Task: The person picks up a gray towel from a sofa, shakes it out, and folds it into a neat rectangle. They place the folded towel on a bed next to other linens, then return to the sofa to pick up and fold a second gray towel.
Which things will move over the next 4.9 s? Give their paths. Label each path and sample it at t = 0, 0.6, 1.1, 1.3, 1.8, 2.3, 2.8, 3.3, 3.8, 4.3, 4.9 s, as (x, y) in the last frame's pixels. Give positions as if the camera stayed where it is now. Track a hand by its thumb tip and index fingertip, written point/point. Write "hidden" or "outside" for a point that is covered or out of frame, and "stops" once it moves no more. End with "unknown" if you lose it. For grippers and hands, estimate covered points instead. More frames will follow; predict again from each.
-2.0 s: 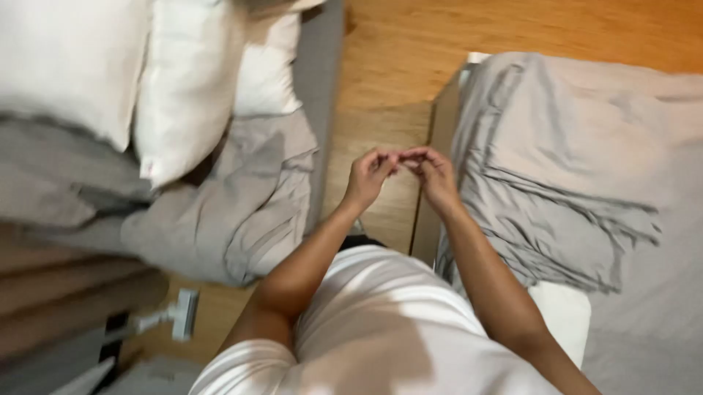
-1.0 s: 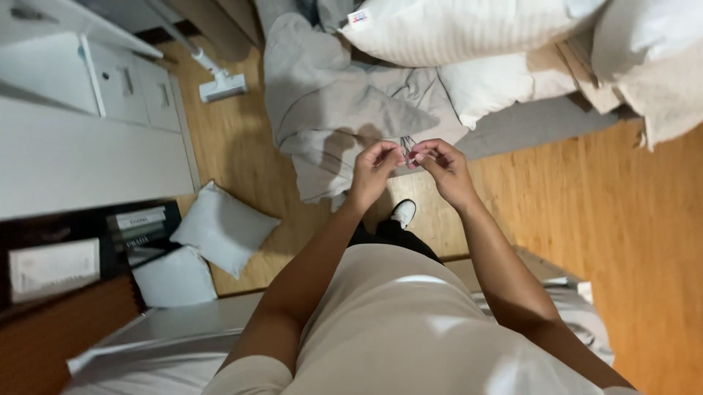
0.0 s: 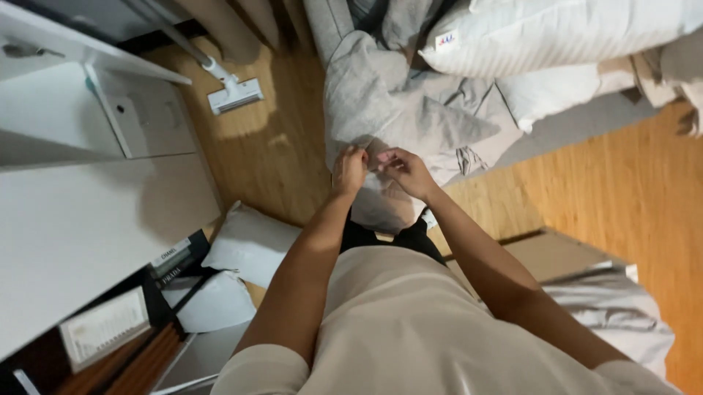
gray towel: (382, 132) (362, 126) (384, 144) (429, 164) (540, 318) (538, 383) (547, 365) (608, 343) (602, 355) (592, 374) (585, 382)
left hand: (367, 161)/(365, 159) (388, 168)/(388, 165) (418, 204)/(416, 181) (425, 215)/(428, 190) (532, 316)/(534, 283) (553, 366)/(539, 362) outside (615, 336)/(644, 356) (622, 380)/(663, 361) (613, 358)/(613, 357) (648, 390)/(620, 379)
right hand: (383, 170)/(379, 158) (385, 170)/(379, 143) (414, 181)/(412, 177) (486, 211)/(485, 205) (568, 362)/(574, 359) outside (596, 385)/outside (636, 393)/outside outside/(660, 389) outside outside

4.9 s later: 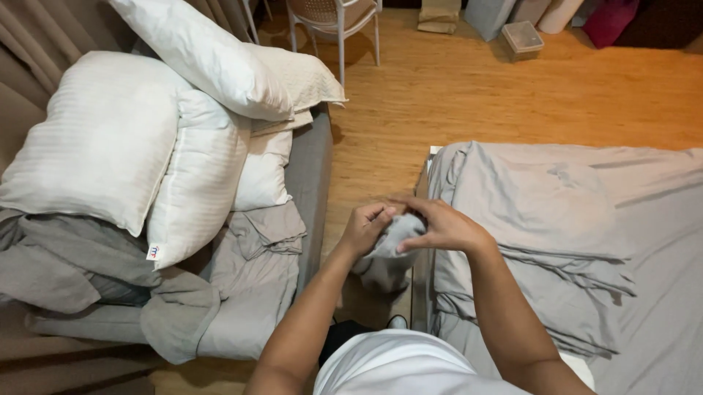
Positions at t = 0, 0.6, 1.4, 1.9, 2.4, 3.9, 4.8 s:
gray towel: (390, 250) (371, 235) (343, 209) (363, 212) (392, 230) (289, 346) (329, 193)
left hand: (395, 209)/(391, 224) (382, 228)/(375, 201) (343, 180)/(348, 170) (355, 183)/(357, 178) (391, 224)/(383, 190) (276, 361)/(236, 338) (285, 160)/(294, 162)
right hand: (398, 252)/(390, 204) (382, 210)/(379, 201) (339, 194)/(343, 164) (382, 195)/(373, 180) (394, 213)/(390, 201) (278, 306)/(278, 301) (352, 187)/(357, 162)

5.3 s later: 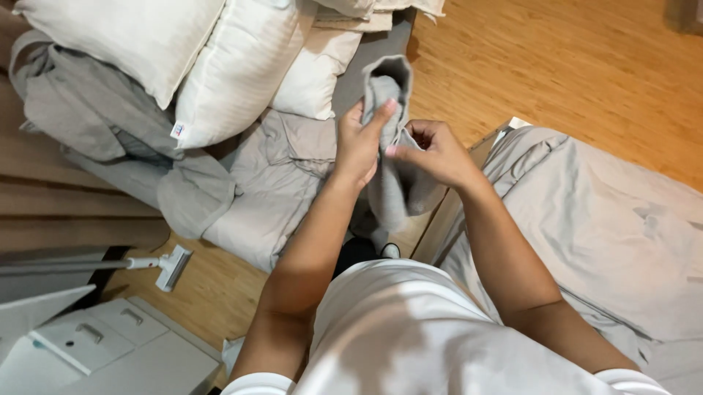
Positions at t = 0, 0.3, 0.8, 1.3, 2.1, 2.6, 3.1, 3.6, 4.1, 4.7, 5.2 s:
gray towel: (395, 154) (399, 129) (364, 84) (359, 81) (367, 95) (354, 130) (319, 192) (315, 211) (304, 221) (300, 192) (312, 156)
left hand: (394, 101)/(386, 89) (404, 101)/(391, 52) (364, 76)/(367, 83) (356, 67)/(350, 50) (371, 54)/(344, 34) (318, 126)/(304, 116) (283, 172)/(285, 167) (259, 218)/(253, 216) (233, 254)/(228, 249) (239, 256)/(233, 254) (238, 216)/(234, 204)
right hand: (386, 152)/(396, 150) (392, 118)/(401, 121) (378, 81)/(392, 67) (367, 50)/(362, 42) (361, 69)/(359, 61) (330, 94)/(334, 87) (307, 170)/(297, 157) (286, 181)/(279, 174) (322, 177)/(313, 171) (290, 54)/(289, 47) (321, 11)/outside

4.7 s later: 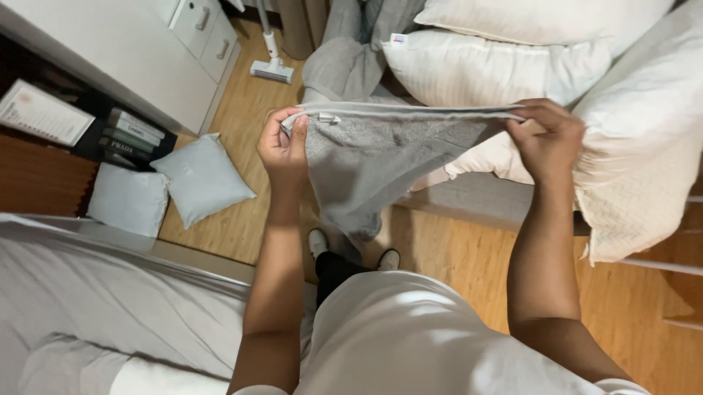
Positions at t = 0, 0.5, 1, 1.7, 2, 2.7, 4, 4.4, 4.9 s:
gray towel: (373, 159) (411, 161) (405, 154) (396, 145) (408, 141) (443, 153) (490, 188) (450, 173) (404, 145)
left hand: (301, 118)/(301, 113) (336, 109)/(347, 101) (325, 84)/(332, 82) (286, 49)/(282, 34) (302, 49)/(306, 30) (340, 93)/(346, 65) (497, 158)/(501, 150) (466, 135)/(467, 116) (410, 96)/(390, 105)
right hand: (504, 115)/(511, 112) (557, 132)/(574, 106) (573, 129)/(578, 121) (577, 129)/(598, 124) (600, 123)/(617, 115) (606, 112)/(610, 108) (549, 143)/(563, 129) (490, 167)/(490, 164) (414, 181)/(414, 168)

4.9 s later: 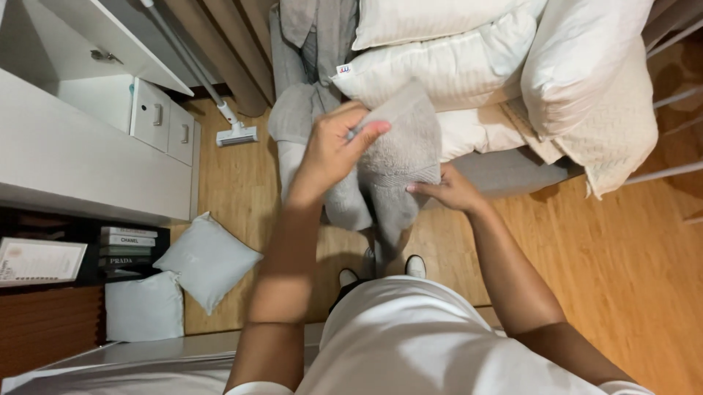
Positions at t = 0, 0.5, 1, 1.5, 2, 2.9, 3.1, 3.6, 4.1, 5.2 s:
gray towel: (393, 165) (381, 197) (410, 181) (416, 189) (424, 184) (373, 186) (380, 183) (402, 180) (395, 180) (493, 173)
left hand: (387, 125)/(372, 139) (348, 165)/(340, 165) (374, 200)/(383, 198) (363, 197)/(350, 193) (359, 202)/(357, 197) (313, 164)/(314, 160) (299, 158)/(299, 159) (317, 165)/(313, 178) (311, 156)/(316, 155) (401, 207)/(392, 182)
right hand: (412, 191)/(407, 179) (391, 185)/(396, 174) (436, 162)/(441, 152) (471, 128)/(478, 122) (494, 105)/(500, 107) (454, 168)/(452, 166) (469, 144)/(469, 139) (496, 143)/(500, 134) (486, 170)/(486, 147) (580, 101)/(591, 97)

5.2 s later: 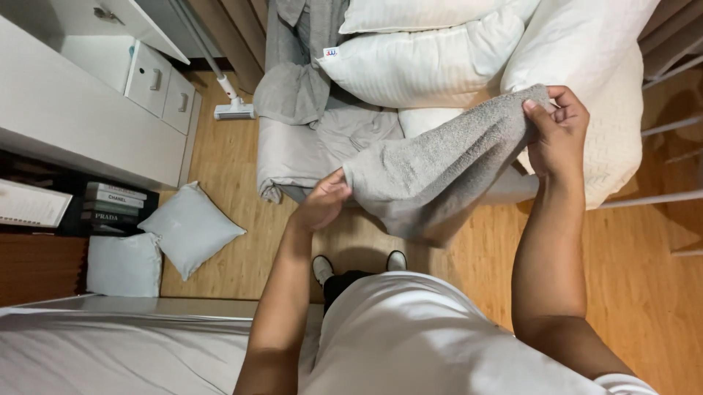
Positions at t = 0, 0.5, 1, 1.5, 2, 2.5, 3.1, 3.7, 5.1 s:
gray towel: (439, 167) (445, 162) (389, 163) (368, 155) (345, 163) (350, 165) (402, 175) (403, 171) (333, 173)
left hand: (349, 190)/(349, 166) (334, 177)/(334, 185) (301, 133)/(304, 143) (288, 138)/(291, 128) (260, 136)/(262, 125) (265, 141)/(271, 130) (323, 192)/(324, 188) (314, 172)/(319, 181) (262, 145)/(261, 161)
right hand: (526, 102)/(536, 99) (552, 99)/(559, 95) (504, 119)/(511, 121) (452, 144)/(486, 86) (448, 133)/(442, 123) (439, 148)/(451, 132) (455, 126)/(462, 122) (488, 124)/(486, 118) (416, 160)/(424, 139)

